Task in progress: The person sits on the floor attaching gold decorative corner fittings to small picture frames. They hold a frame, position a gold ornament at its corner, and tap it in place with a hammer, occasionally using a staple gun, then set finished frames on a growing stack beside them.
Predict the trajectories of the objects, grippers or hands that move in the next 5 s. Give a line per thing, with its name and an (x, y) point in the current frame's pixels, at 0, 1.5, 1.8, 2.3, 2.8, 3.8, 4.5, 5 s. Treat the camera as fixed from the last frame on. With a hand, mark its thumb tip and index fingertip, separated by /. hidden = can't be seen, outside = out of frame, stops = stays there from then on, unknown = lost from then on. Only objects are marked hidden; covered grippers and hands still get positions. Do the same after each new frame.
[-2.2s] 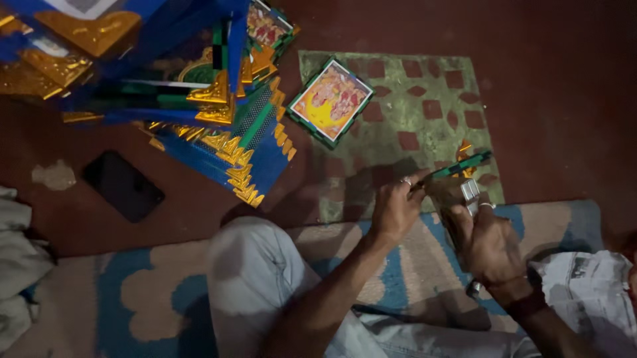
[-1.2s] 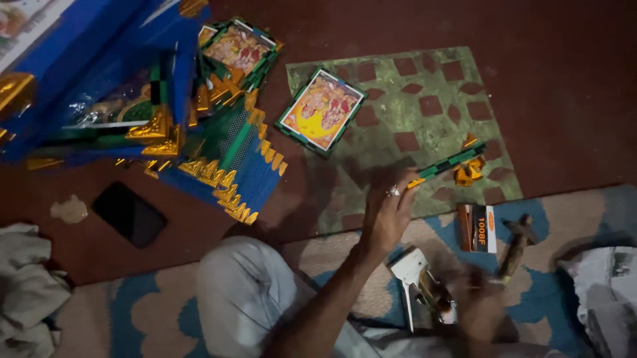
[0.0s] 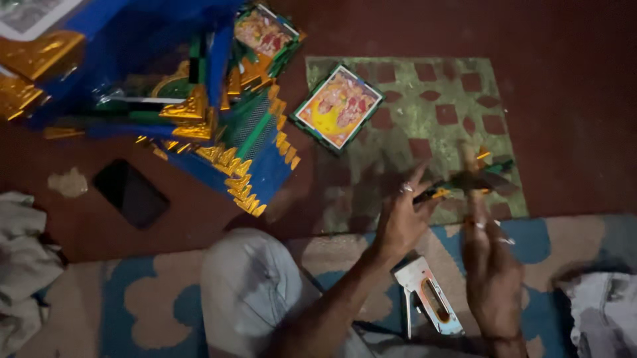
small green-edged picture frame: (463, 181) (394, 189) (390, 184) (398, 184) (398, 190) (383, 181) stops
wooden-handled hammer: (476, 209) (517, 285) stops
gold corner fitting: (483, 155) (483, 155) (483, 155) (480, 147) (478, 175) (435, 186) (443, 194) (445, 196)
left hand: (439, 200)/(426, 162) (364, 174)/(362, 158) (359, 180)/(356, 165) (363, 187)/(363, 171) (361, 185)/(363, 169) (409, 186)/(402, 172) (415, 192)/(409, 176) (422, 196)/(411, 180)
right hand: (479, 232)/(477, 207) (427, 212)/(437, 202) (470, 174)/(474, 172) (471, 149)/(477, 151) (448, 180)/(454, 164) (410, 182)/(414, 166) stops

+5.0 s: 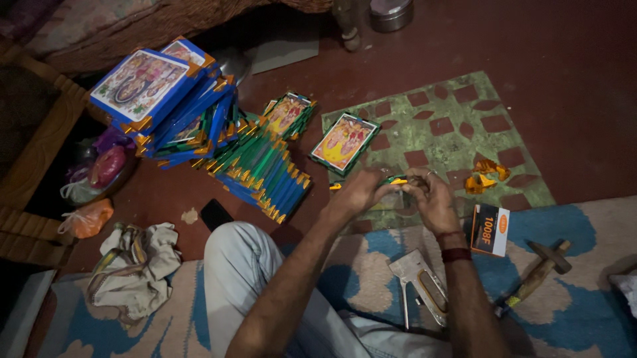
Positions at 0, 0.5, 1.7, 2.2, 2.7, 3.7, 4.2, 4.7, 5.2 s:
small green-edged picture frame: (376, 189) (376, 193) (409, 196) (412, 197) (413, 195) (398, 183) (392, 181) (429, 159) (432, 168)
metal staple gun: (419, 287) (419, 287) (488, 247) (420, 194) (422, 188) (438, 277) (431, 281) (435, 281) (449, 282)
gold corner fitting: (398, 181) (404, 183) hidden hidden hidden (421, 163) (414, 162) (405, 168) (398, 174)
left hand: (398, 190)/(392, 180) (402, 192)/(394, 180) (434, 193)/(437, 194) (435, 196)/(437, 194) (434, 188)/(436, 191) (427, 172)/(420, 172) (419, 171)/(413, 173) (403, 157)/(401, 148) (403, 178)/(402, 168)
right hand: (406, 188)/(408, 173) (440, 208)/(452, 205) (541, 267)/(549, 271) (457, 200)/(485, 229) (454, 195)/(476, 195) (454, 303)/(470, 288) (430, 304)/(450, 293) (429, 301)/(449, 289) (460, 290)/(470, 295)

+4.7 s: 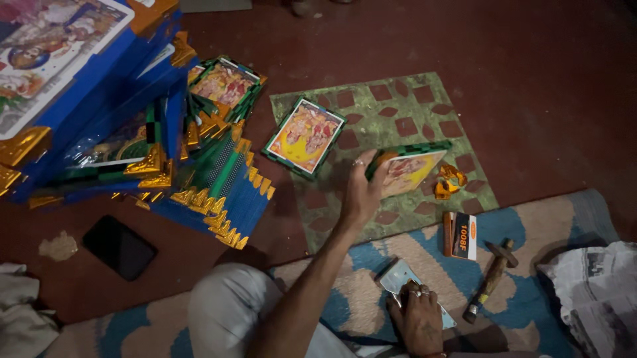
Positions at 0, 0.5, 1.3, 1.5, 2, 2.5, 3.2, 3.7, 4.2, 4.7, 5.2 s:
small green-edged picture frame: (410, 169) (403, 174) (422, 176) (423, 173) (423, 173) (421, 169) (412, 176) stops
metal staple gun: (410, 289) (414, 284) (417, 231) (413, 228) (411, 224) (414, 217) (398, 297) stops
wooden-handled hammer: (492, 277) (492, 277) (492, 277) (492, 277) (492, 277) (492, 277) (492, 277) (505, 262) (415, 202) (396, 211) (403, 208)
gold corner fitting: (389, 178) (371, 179) (388, 191) hidden hidden hidden (379, 193) (380, 193) (385, 195) stops
left hand: (385, 165)/(376, 152) (374, 183)/(369, 171) (388, 195)/(385, 184) (385, 194)/(386, 180) (388, 198)/(387, 182) (390, 194)/(387, 181) (383, 198)/(377, 183) stops
right hand: (391, 301)/(407, 287) (415, 286)/(417, 286) (417, 227)/(435, 244) (410, 219)/(433, 238) (403, 216)/(425, 222) (415, 207)/(435, 216) (427, 282)/(443, 279) (502, 265)/(483, 273) (426, 225)/(414, 218) (417, 220)/(408, 224) (412, 221)/(409, 218)

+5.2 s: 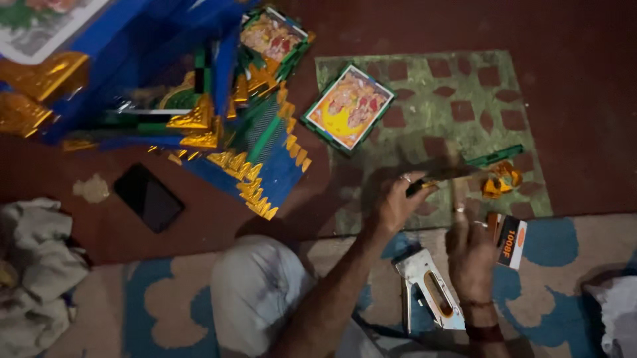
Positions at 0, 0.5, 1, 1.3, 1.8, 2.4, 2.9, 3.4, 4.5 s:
small green-edged picture frame: (468, 167) (465, 167) (469, 165) (469, 168) (463, 176) (424, 189) stops
wooden-handled hammer: (459, 202) (479, 201) (455, 201) (461, 204) (570, 298) (545, 298) stops
gold corner fitting: (429, 184) (430, 183) (429, 186) (429, 186) (422, 188) (374, 194) (375, 192) (371, 195) hidden
gold corner fitting: hidden hidden hidden hidden hidden hidden hidden (494, 197) (478, 202)
small clump of gold corner fittings: hidden hidden hidden hidden (491, 187) (491, 187) hidden hidden (465, 207)
left hand: (431, 187)/(424, 171) (430, 192)/(421, 174) (432, 189)/(424, 175) (433, 187)/(425, 169) (424, 194)/(421, 176) (379, 198)/(383, 180) (383, 196)/(386, 181) (379, 201)/(382, 183) (378, 193)/(383, 174)
right hand: (459, 216)/(454, 212) (469, 222)/(464, 210) (454, 219)/(449, 221) (462, 219)/(450, 218) (570, 287)/(537, 298) (503, 219)/(504, 214) (477, 194)/(484, 196) (497, 198)/(502, 198) (488, 209)/(493, 205)

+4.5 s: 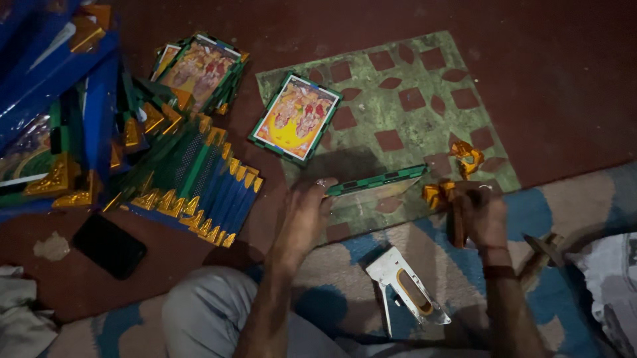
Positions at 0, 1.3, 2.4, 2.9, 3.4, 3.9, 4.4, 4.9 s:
small green-edged picture frame: (376, 185) (376, 186) (370, 196) (378, 191) (384, 191) (386, 190) (380, 189) (377, 191)
metal staple gun: (405, 291) (405, 291) (405, 291) (418, 277) (465, 230) (461, 224) (462, 214) (423, 285)
gold corner fitting: hidden (314, 201) (325, 206) (337, 200) (346, 200) (349, 198) (342, 199) (337, 201)
gold corner fitting: (448, 186) (428, 176) (429, 184) hidden hidden hidden hidden (436, 181)
left hand: (333, 199)/(332, 179) (362, 196)/(373, 176) (411, 198)/(420, 177) (425, 189)/(427, 184) (430, 186)/(433, 185) (434, 184)/(433, 187) (424, 181)/(430, 171) (427, 186)/(424, 185)
right hand: (458, 192)/(464, 187) (430, 184)/(432, 163) (436, 229)/(442, 221) (420, 295)/(424, 281) (481, 223)/(496, 246) (472, 221)/(479, 204) (467, 206)/(488, 221) (419, 295)/(438, 283)

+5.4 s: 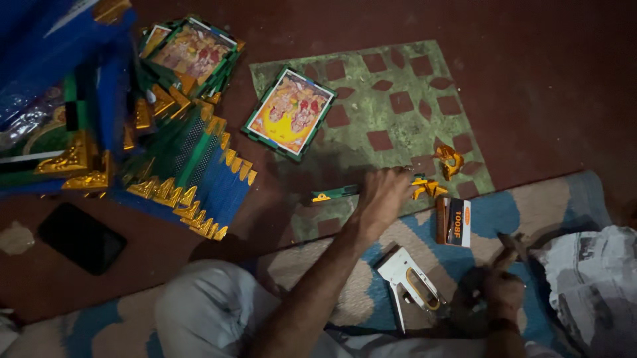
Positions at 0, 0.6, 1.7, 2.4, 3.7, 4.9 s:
small green-edged picture frame: (361, 189) (362, 189) (363, 192) (361, 191) (392, 151) (418, 154)
metal staple gun: (410, 286) (410, 286) (410, 286) (410, 286) (397, 275) (443, 210)
wooden-handled hammer: (501, 266) (451, 218) (443, 208) (435, 195) (483, 268) (483, 268)
gold corner fitting: (418, 181) hidden hidden hidden (375, 141) hidden
left hand: (414, 190)/(402, 190) (416, 189)/(408, 182) (416, 191)/(408, 188) (415, 189)/(406, 185) (374, 149)/(370, 132) (400, 176)/(396, 154)
right hand: (494, 256)/(489, 274) (456, 226)/(444, 233) (447, 206)/(441, 209) (437, 206)/(435, 208) (410, 276)/(419, 259) (444, 203)/(462, 226)

